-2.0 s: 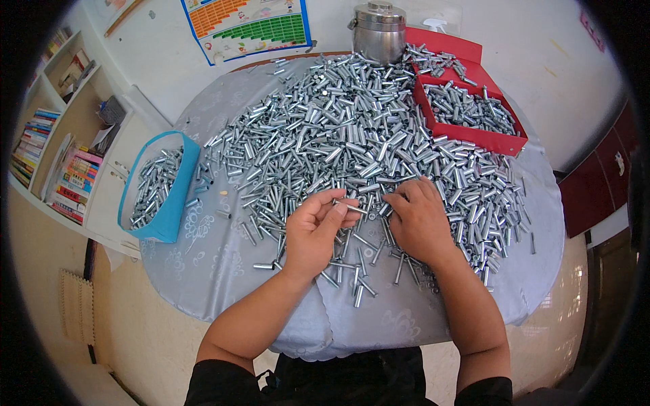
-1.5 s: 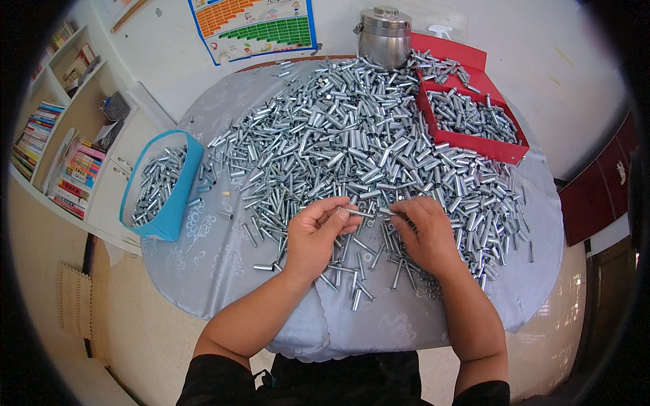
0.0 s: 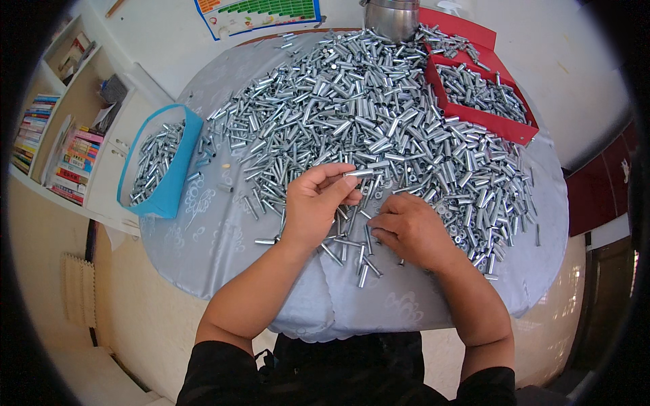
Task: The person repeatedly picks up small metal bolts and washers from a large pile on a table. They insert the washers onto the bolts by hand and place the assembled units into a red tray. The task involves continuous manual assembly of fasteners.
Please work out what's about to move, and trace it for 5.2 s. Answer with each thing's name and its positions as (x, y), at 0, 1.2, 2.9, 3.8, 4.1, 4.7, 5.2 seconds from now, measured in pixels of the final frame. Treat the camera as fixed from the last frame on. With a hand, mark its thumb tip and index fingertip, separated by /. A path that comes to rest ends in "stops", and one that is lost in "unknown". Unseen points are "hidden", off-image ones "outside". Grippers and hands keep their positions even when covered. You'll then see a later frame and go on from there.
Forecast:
silver bolt: (356, 174) (362, 179) (365, 179) (368, 180) (368, 180) (375, 188) (378, 190)
silver metal sleeve: (363, 173) (368, 179) (369, 179) (371, 180) (371, 180) (378, 188) (381, 190)
right hand: (380, 234)/(378, 227) (389, 243)/(386, 235) (394, 208)/(394, 199) (385, 211)/(388, 206) (390, 200)/(391, 196) (402, 191)/(399, 187) (396, 198)/(396, 189)

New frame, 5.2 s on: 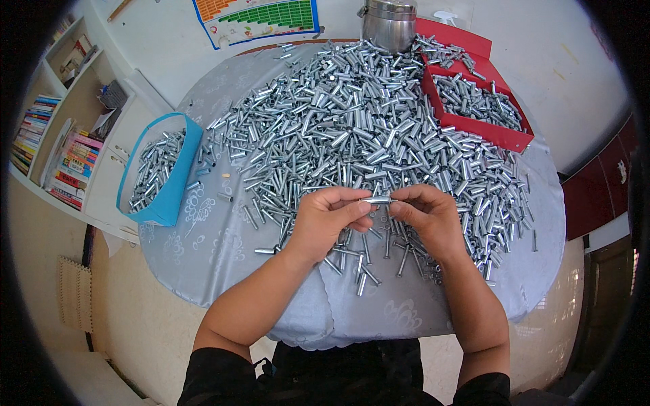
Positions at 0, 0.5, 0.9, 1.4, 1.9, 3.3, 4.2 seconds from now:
silver bolt: (376, 200) (367, 189) (367, 190) (370, 194) (374, 202) (378, 206) (380, 208)
silver metal sleeve: (379, 200) (370, 189) (370, 190) (372, 194) (378, 202) (380, 206) (382, 208)
small metal washer: (390, 200) (381, 188) (382, 189) (383, 193) (388, 202) (392, 207) (393, 208)
small metal nut: hidden hidden hidden (392, 194) (393, 201) (396, 208) (397, 208)
left hand: (362, 204)/(367, 193) (354, 194)/(358, 184) (355, 195)/(359, 185) (359, 200)/(362, 188) (363, 208)/(366, 196) (366, 211)/(371, 200) (367, 212)/(372, 203)

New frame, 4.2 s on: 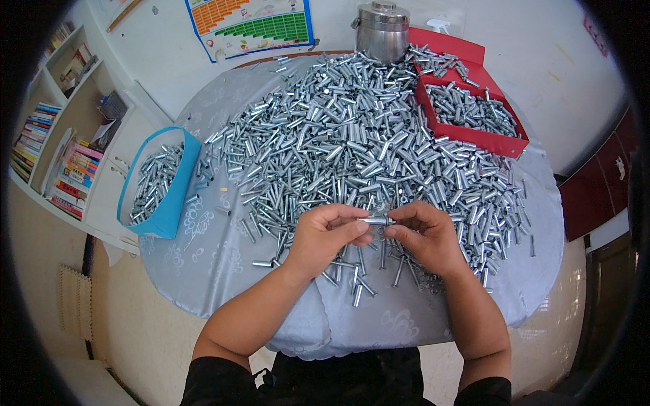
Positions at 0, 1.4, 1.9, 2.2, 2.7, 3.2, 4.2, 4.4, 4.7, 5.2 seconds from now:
silver bolt: hidden hidden hidden hidden hidden (362, 214) (365, 220) (364, 210) (349, 198) (347, 202)
silver metal sleeve: hidden hidden hidden hidden (375, 221) (390, 214) (376, 220) (369, 210) (353, 196) (351, 201)
left hand: (361, 225)/(366, 215) (345, 213)/(342, 200) (354, 222)/(358, 214) (351, 239)/(358, 229) (353, 236)/(357, 229) (349, 219)/(351, 210) (361, 230)/(367, 215) (351, 216)/(356, 205) (335, 203)/(341, 194) (334, 206)/(342, 197)
right hand: (391, 230)/(391, 219) (433, 189)/(423, 190) (395, 223)/(397, 218) (389, 221)/(386, 210) (383, 225)/(380, 213) (395, 222)/(394, 209) (394, 226)/(391, 216) (402, 217)/(400, 210) (398, 220)/(392, 212) (386, 237)/(378, 229)

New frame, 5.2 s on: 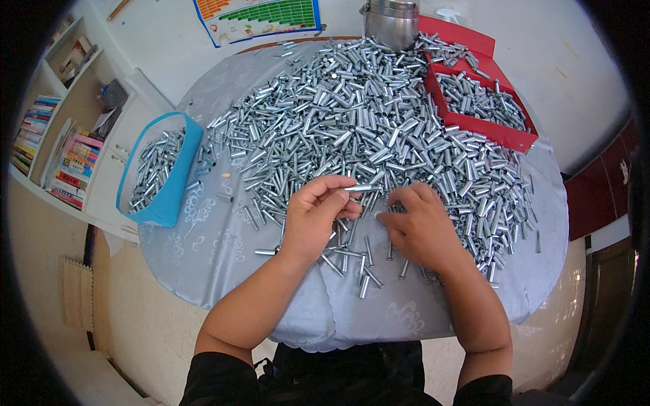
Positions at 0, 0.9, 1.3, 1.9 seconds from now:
silver bolt: (356, 189) (373, 197) stops
silver metal sleeve: (361, 188) (376, 197) stops
left hand: (343, 192)/(352, 183) (360, 203)/(366, 192) stops
right hand: (395, 227)/(387, 217) (403, 204)/(405, 197) (397, 211)/(398, 204) (393, 210)/(395, 199)

